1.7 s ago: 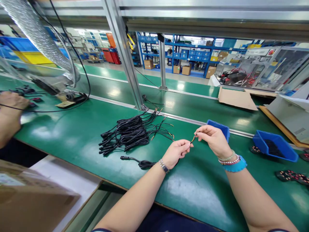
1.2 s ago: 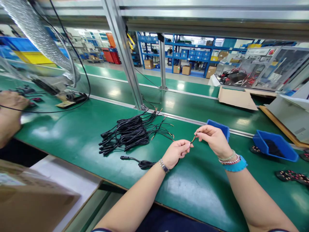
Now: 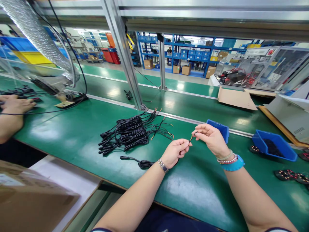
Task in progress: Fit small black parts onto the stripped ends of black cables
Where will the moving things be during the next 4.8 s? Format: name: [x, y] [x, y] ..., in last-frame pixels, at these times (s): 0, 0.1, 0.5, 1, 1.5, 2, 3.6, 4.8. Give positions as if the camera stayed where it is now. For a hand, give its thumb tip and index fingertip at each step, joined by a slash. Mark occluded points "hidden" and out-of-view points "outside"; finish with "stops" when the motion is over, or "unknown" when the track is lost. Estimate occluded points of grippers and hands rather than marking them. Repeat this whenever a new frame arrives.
left hand: [190, 143]/[191, 146] [189, 142]/[190, 145] [186, 139]/[185, 140] [187, 140]/[186, 141] [187, 140]/[186, 141] [188, 141]/[188, 142] [187, 138]/[190, 139] [186, 139]/[187, 140]
right hand: [196, 134]/[195, 129] [193, 137]/[193, 131] [195, 132]/[195, 130] [193, 133]/[193, 132] [193, 134]/[193, 133] [188, 132]/[186, 130] [213, 129]/[214, 129] [193, 132]/[193, 131]

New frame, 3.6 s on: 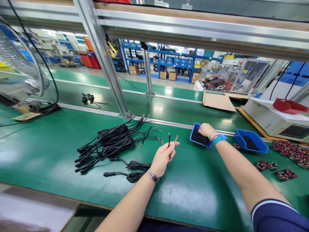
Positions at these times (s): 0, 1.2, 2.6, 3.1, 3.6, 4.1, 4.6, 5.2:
coiled black cable: [136, 177] [130, 176] [132, 174] [131, 175] [126, 179] [127, 178] [128, 177] [102, 183]
coiled black cable: [138, 166] [132, 165] [134, 164] [133, 165] [127, 169] [128, 168] [129, 167] [99, 175]
left hand: [175, 143]/[179, 144] [174, 144]/[175, 144] [176, 145]/[176, 148] [177, 145]/[179, 149] [176, 145]/[175, 147] [176, 145]/[175, 148] [176, 145]/[175, 149] [169, 143]/[174, 138]
right hand: [200, 131]/[201, 131] [181, 136]/[181, 135] [181, 138]/[181, 136] [194, 130]/[193, 131] [197, 135]/[196, 137] [182, 136]/[181, 136] [179, 140]/[179, 140] [164, 153]/[162, 154]

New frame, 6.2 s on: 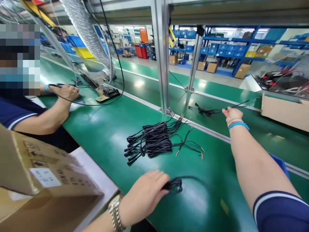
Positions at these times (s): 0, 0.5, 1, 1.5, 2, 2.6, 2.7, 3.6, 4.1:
coiled black cable: [207, 112] [217, 125] stops
coiled black cable: [208, 111] [218, 124] stops
coiled black cable: [173, 186] [160, 196] [163, 223] [168, 224] [167, 223] [167, 222] [167, 223] [167, 224] [168, 226]
left hand: [165, 189]/[167, 187] [217, 223]/[214, 220] [238, 204]/[234, 204] [239, 188]/[232, 186] [242, 192]/[234, 191] [237, 187]/[232, 185] [236, 185]/[233, 182] [237, 187]/[231, 186] [240, 192]/[235, 192]
right hand: [229, 106]/[231, 105] [235, 116]/[232, 116] [245, 204]/[236, 200] [268, 165]/[260, 167] [251, 168]/[247, 166] [254, 171]/[255, 174] [251, 182]/[251, 184] [250, 183]/[244, 179] [251, 183]/[245, 181]

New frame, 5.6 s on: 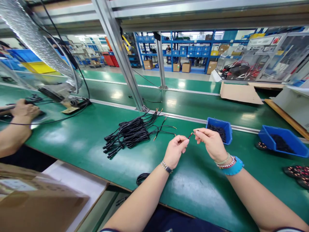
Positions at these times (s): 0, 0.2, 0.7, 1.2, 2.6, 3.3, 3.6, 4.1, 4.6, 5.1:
coiled black cable: hidden hidden hidden hidden hidden [139, 143] [151, 150] [161, 153] stops
small black part: [194, 131] [194, 132] [193, 133] [188, 135] hidden hidden hidden hidden hidden hidden
left hand: [189, 140]/[187, 142] [189, 141]/[187, 142] [188, 140]/[186, 143] [188, 140]/[185, 141] [189, 143]/[190, 143] [191, 150]/[199, 148] [194, 149]/[201, 148] [193, 143]/[194, 150] [192, 141]/[195, 145] [191, 141]/[194, 145]
right hand: [197, 132]/[193, 131] [197, 133]/[193, 132] [197, 133]/[193, 132] [192, 136]/[191, 144] [179, 129]/[178, 129] [179, 121]/[175, 121] [197, 152]/[196, 151] [216, 125]/[213, 125] [211, 133]/[210, 134] [212, 129]/[215, 132]

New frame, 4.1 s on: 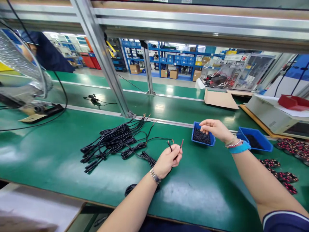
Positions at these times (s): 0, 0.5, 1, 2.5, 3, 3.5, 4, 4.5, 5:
small black part: hidden hidden [198, 131] [181, 135] [181, 136] [180, 141] hidden hidden hidden
small black part: hidden hidden hidden hidden hidden hidden hidden [188, 129] [181, 136]
left hand: [181, 147]/[181, 154] [180, 145]/[183, 148] [179, 145]/[182, 148] [177, 143]/[179, 147] unknown
right hand: [201, 129]/[199, 129] [197, 136]/[196, 137] [198, 132]/[201, 135] [183, 135]/[180, 135] [183, 136]/[181, 137] [181, 141]/[180, 145] [197, 137]/[196, 138] [189, 127]/[188, 130] [184, 133]/[183, 136]

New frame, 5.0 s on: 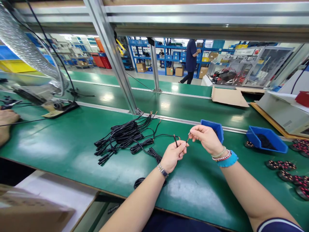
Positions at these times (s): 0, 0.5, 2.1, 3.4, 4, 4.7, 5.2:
coiled black cable: [140, 183] [140, 182] hidden [167, 107] stops
coiled black cable: [155, 155] [156, 154] hidden [168, 105] stops
coiled black cable: hidden hidden [142, 165] [139, 174] stops
left hand: [187, 143]/[188, 146] [186, 142]/[187, 145] [150, 173]/[153, 160] [185, 144]/[184, 147] [182, 143]/[181, 146] [184, 147]/[183, 149] [183, 146]/[182, 149]

